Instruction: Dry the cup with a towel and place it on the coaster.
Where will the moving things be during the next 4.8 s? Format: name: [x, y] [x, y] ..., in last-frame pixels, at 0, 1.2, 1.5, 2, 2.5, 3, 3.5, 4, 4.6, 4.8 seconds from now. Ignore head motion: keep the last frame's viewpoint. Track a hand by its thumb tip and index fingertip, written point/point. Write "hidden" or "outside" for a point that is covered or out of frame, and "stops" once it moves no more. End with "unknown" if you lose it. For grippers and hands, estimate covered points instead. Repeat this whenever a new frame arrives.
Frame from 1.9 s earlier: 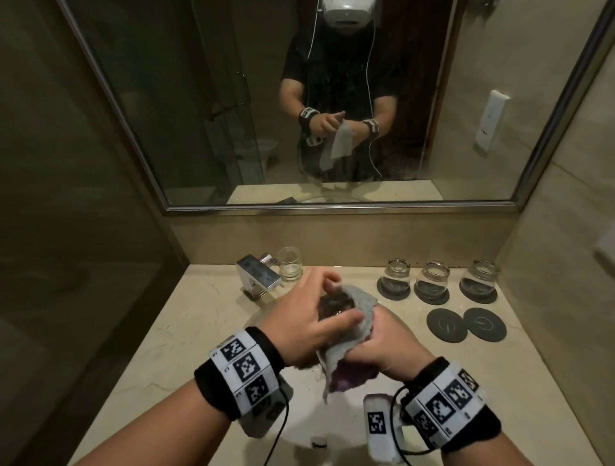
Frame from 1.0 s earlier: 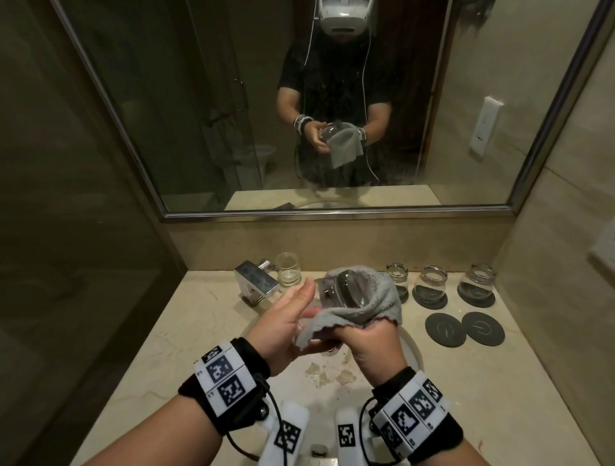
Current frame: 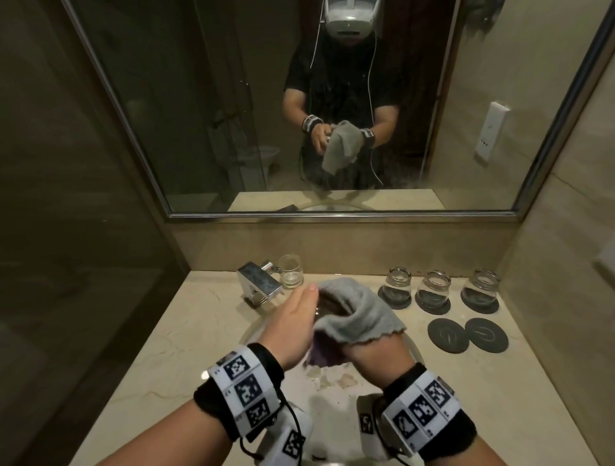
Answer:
clear glass cup: [327, 307] [322, 319] [321, 323] [312, 295] [327, 311] [309, 295] [285, 310] [292, 311] [314, 322] [329, 312]
gray and purple towel: [352, 315] [337, 339] [333, 366] [348, 306] [344, 347] [335, 312] [308, 318] [331, 283] [364, 322] [361, 325]
left hand: [314, 277]/[328, 296] [321, 301]/[331, 304] [317, 303]/[332, 302] [290, 265]/[311, 284] [321, 285]/[327, 274] [286, 264]/[304, 278] [285, 268]/[293, 283] [292, 273]/[319, 296] [312, 285]/[350, 306] [315, 285]/[343, 299]
right hand: [329, 319]/[332, 308] [316, 364]/[310, 342] [317, 359]/[303, 331] [306, 342]/[313, 328] [339, 273]/[312, 278] [301, 337]/[304, 332] [308, 277]/[296, 297] [319, 330]/[311, 323] [347, 350]/[349, 365] [373, 309]/[367, 306]

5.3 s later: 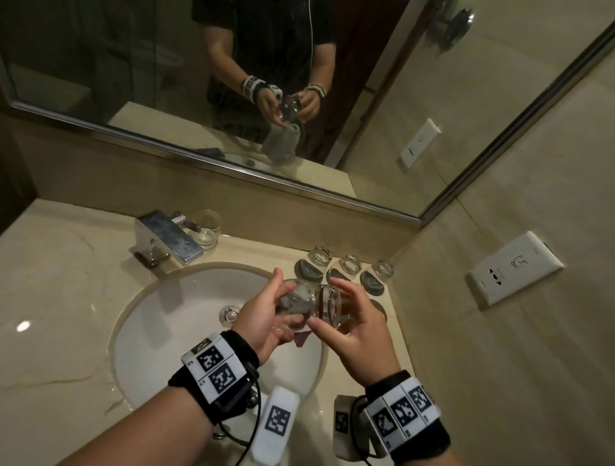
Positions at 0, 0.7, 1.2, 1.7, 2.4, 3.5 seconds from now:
clear glass cup: [313, 306] [362, 293] [354, 301] stops
clear glass cup: [205, 229] [205, 229] [205, 229] [205, 229] [206, 228] [296, 261]
gray and purple towel: [301, 312] [269, 297] [265, 298] [259, 296] [142, 318] [235, 305]
left hand: [279, 268]/[304, 284] [248, 262]/[270, 274] [244, 267]/[265, 278] [237, 265]/[257, 276] [102, 284]/[138, 295] [215, 263]/[232, 283]
right hand: [308, 323]/[327, 280] [353, 293]/[369, 276] [349, 296]/[364, 283] [341, 273]/[359, 266] [204, 248]/[200, 230] [305, 277]/[302, 280]

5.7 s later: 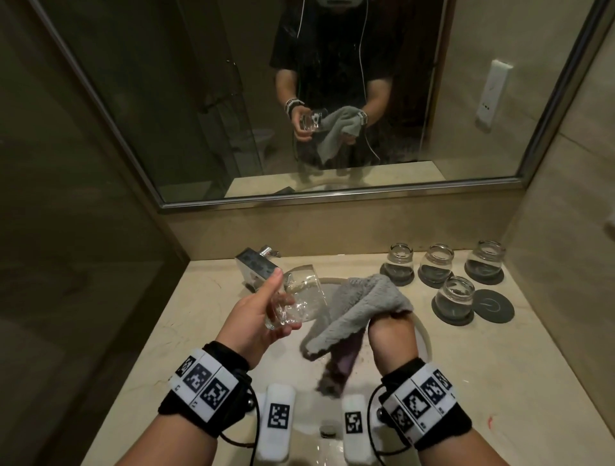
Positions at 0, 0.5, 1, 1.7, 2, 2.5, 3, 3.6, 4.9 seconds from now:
clear glass cup: [299, 295] [323, 304] [343, 294] [342, 300] [340, 300] [347, 302] [348, 303] [350, 304] [337, 305]
gray and purple towel: hidden [336, 330] [346, 330] [335, 348] [345, 331] [344, 346] [353, 332] [345, 354] [342, 327]
left hand: [280, 269]/[294, 280] [309, 267]/[307, 294] [325, 275]/[321, 283] [314, 276]/[317, 288] [314, 276]/[316, 296] [317, 268]/[319, 286] [304, 265]/[322, 295] [323, 274]/[324, 284] [312, 276]/[319, 296]

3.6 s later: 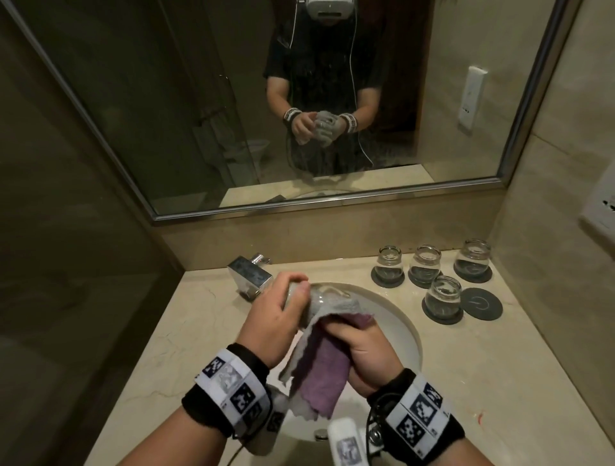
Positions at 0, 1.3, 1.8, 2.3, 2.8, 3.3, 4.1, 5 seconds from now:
clear glass cup: [319, 303] [313, 305] [302, 308] [307, 312] [308, 309] [306, 303] [303, 311] [317, 305]
gray and purple towel: [325, 354] [323, 328] [319, 347] [315, 333] [317, 357] [339, 313] [330, 335] [339, 302]
left hand: [304, 278]/[307, 288] [294, 280]/[302, 299] [291, 284]/[300, 294] [286, 286]/[299, 297] [298, 295]/[302, 296] [288, 280]/[294, 293] [306, 291]/[312, 298] [302, 280]/[315, 302]
right hand: [317, 325]/[310, 299] [307, 327]/[304, 312] [311, 319]/[309, 305] [301, 339]/[300, 322] [314, 321]/[305, 305] [316, 314]/[333, 294] [320, 308]/[315, 302] [309, 326]/[312, 309]

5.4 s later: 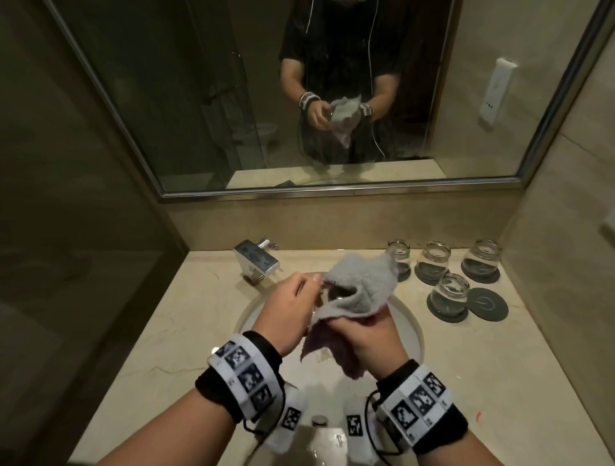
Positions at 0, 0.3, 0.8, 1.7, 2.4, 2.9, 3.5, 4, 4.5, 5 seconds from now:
clear glass cup: [329, 296] [323, 295] [314, 301] hidden [307, 292] [296, 295] [303, 290] [297, 300] [296, 303] [292, 276]
gray and purple towel: [356, 293] [339, 318] [332, 322] [340, 299] [329, 312] [324, 295] [333, 324] [318, 303] [313, 322] [325, 289]
left hand: [320, 272]/[321, 288] [317, 262]/[317, 289] [329, 292]/[317, 294] [310, 275]/[342, 293] [294, 266]/[302, 267] [283, 252]/[300, 291] [287, 264]/[299, 267] [288, 262]/[313, 289] [305, 289]/[308, 272] [311, 302]/[293, 266]
right hand: [323, 309]/[327, 299] [327, 306]/[326, 294] [309, 352]/[305, 346] [329, 288]/[331, 278] [308, 311]/[307, 284] [292, 332]/[294, 304] [307, 280]/[303, 283] [305, 316]/[297, 287] [295, 342]/[294, 317] [292, 315]/[285, 281]

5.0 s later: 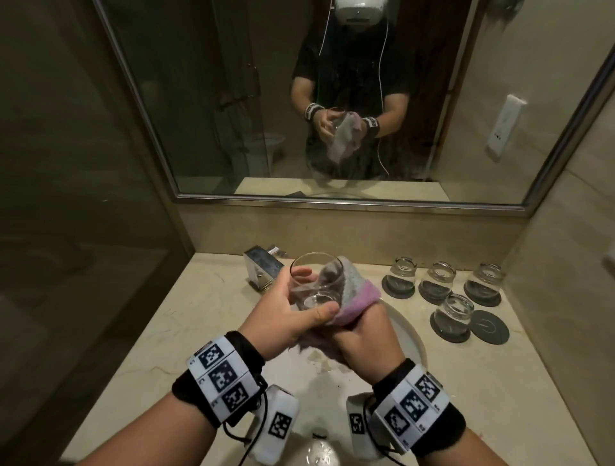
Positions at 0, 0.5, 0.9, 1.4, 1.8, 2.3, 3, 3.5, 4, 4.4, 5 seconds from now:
clear glass cup: [316, 283] [315, 318] [319, 301] [318, 307] [317, 320] [337, 327] [433, 345] [465, 326] [521, 318] [518, 308] [494, 312]
gray and purple towel: [348, 298] [334, 334] [339, 309] [344, 289] [354, 320] [377, 331] [465, 355] [471, 323] [436, 323] [414, 314] [383, 315]
left hand: [336, 310]/[314, 274] [336, 336]/[331, 302] [338, 311]/[326, 289] [309, 275]/[344, 289] [313, 299]/[338, 309] [343, 298]/[348, 315] [443, 319]/[451, 341] [478, 299]/[469, 316] [423, 290]/[448, 312] [401, 283]/[425, 299] [368, 291]/[390, 301]
right hand: [314, 321]/[310, 287] [308, 349]/[298, 326] [321, 321]/[317, 306] [352, 280]/[322, 290] [334, 334]/[328, 341] [378, 329]/[368, 331] [443, 370]/[435, 363] [441, 343]/[468, 325] [511, 320]/[540, 311] [505, 299]/[534, 291] [483, 309]/[503, 297]

